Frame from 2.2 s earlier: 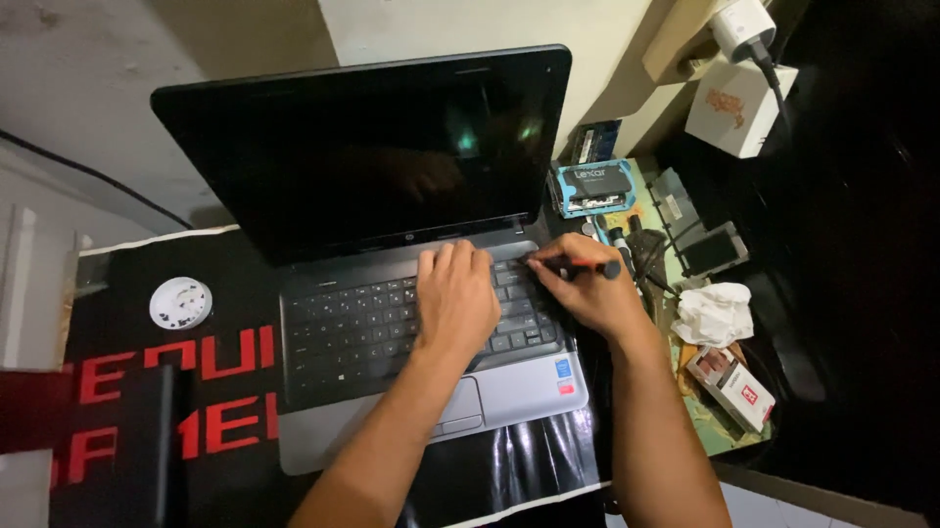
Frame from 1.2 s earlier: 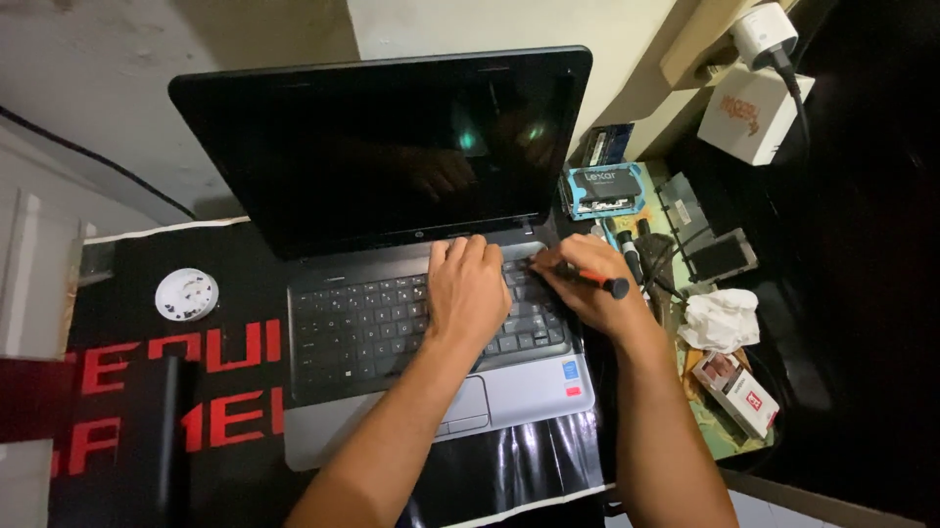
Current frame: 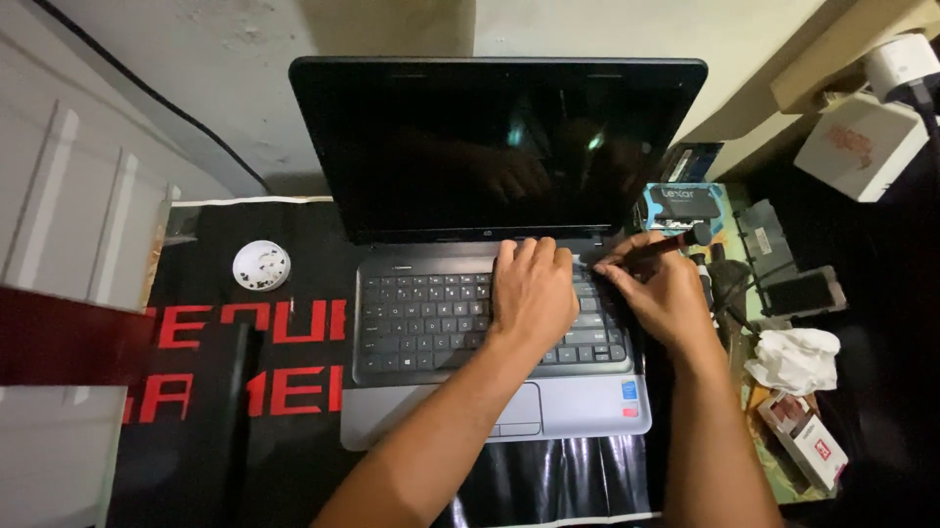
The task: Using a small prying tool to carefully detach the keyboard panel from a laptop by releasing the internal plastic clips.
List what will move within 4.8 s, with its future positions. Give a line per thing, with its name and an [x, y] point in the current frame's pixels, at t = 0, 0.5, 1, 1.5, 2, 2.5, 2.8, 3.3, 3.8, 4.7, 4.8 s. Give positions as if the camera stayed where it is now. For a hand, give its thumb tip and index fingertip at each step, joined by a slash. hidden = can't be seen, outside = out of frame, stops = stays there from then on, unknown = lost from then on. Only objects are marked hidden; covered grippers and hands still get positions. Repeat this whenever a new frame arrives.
black and red precision screwdriver: [652, 249] [644, 247] [655, 218] [647, 217] [678, 241] [675, 247] [664, 265] [648, 305] [647, 299] [654, 246] [656, 236]
right hand: [595, 270]/[609, 254] [596, 266]/[601, 255] [598, 256]/[609, 236] [598, 256]/[614, 241] [628, 255]/[632, 242] [622, 262]/[628, 250] [616, 274]/[622, 264] [608, 292]/[613, 287] [608, 289]/[612, 284] [607, 263]/[625, 245] [607, 260]/[626, 243]

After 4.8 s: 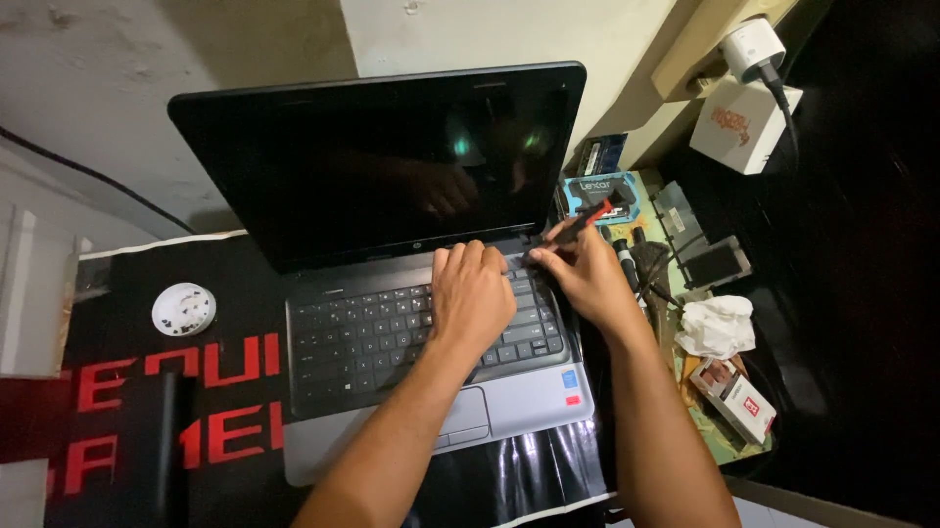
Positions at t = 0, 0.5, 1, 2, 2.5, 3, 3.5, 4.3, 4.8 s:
black and red precision screwdriver: [574, 227] [562, 212] [556, 216] [573, 228] [535, 271] [537, 272] [534, 273] [534, 280] [541, 277]
right hand: [533, 256]/[549, 237] [527, 246]/[538, 217] [524, 250]/[533, 223] [541, 250]/[542, 239] [535, 273]/[524, 267] [531, 280]/[526, 269] [533, 283]/[522, 268] [533, 291]/[525, 272] [536, 280]/[527, 270]

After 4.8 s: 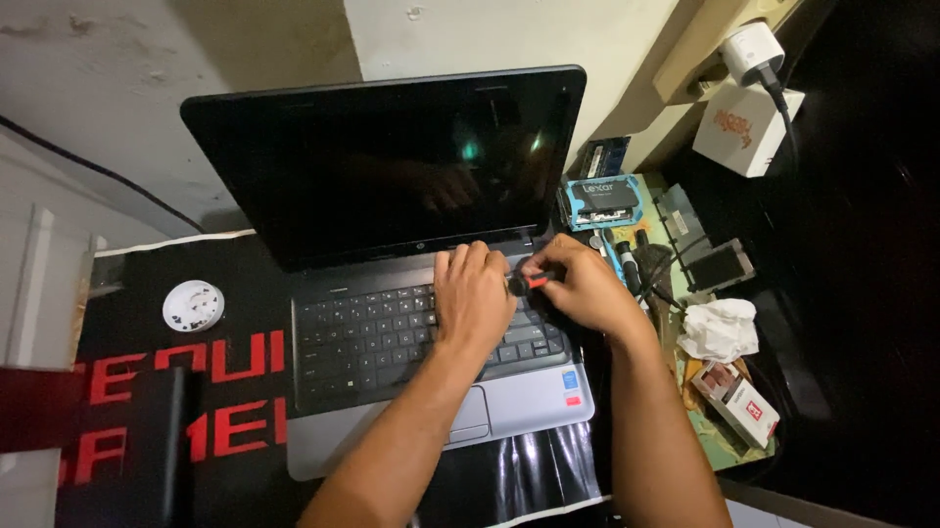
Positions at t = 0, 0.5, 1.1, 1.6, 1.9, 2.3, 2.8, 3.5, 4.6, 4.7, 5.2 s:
black and red precision screwdriver: [542, 279] [616, 244] [581, 270] [561, 289] [562, 240] [569, 223] stops
left hand: [498, 279]/[502, 278] [495, 269]/[502, 282] [491, 267]/[501, 277] [492, 266]/[501, 278] [493, 266]/[502, 278] [493, 268]/[502, 277] [496, 271]/[505, 279] [503, 282]/[510, 274] [517, 275]/[511, 272] stops
right hand: [537, 281]/[528, 271] [571, 231]/[564, 256] [545, 279]/[543, 271] [541, 290]/[531, 284] [537, 263]/[537, 245] [540, 251]/[549, 222] stops

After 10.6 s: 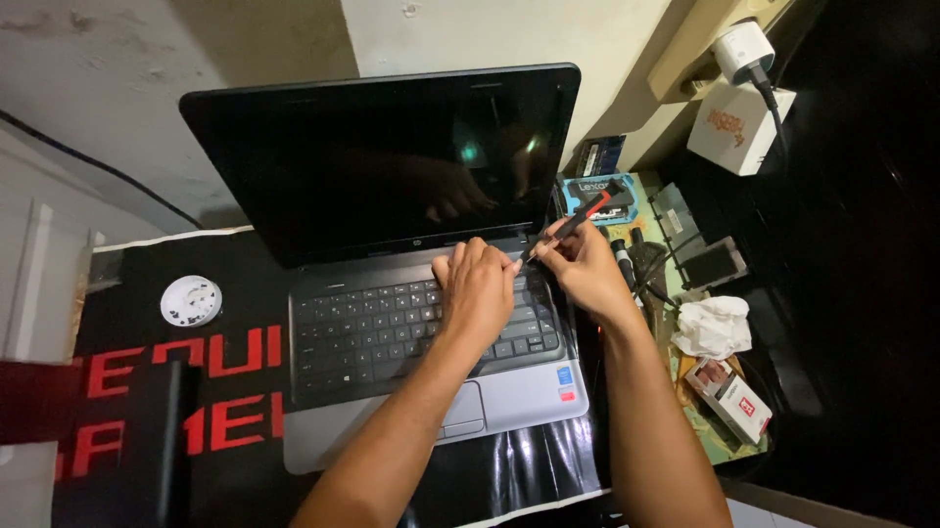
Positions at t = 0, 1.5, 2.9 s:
black and red precision screwdriver: [568, 226] [509, 257] [516, 268]
left hand: [516, 268]/[505, 273] [466, 256]/[473, 231] [490, 278]/[494, 260]
right hand: [539, 247]/[548, 230] [511, 278]/[526, 263] [534, 278]/[526, 263]

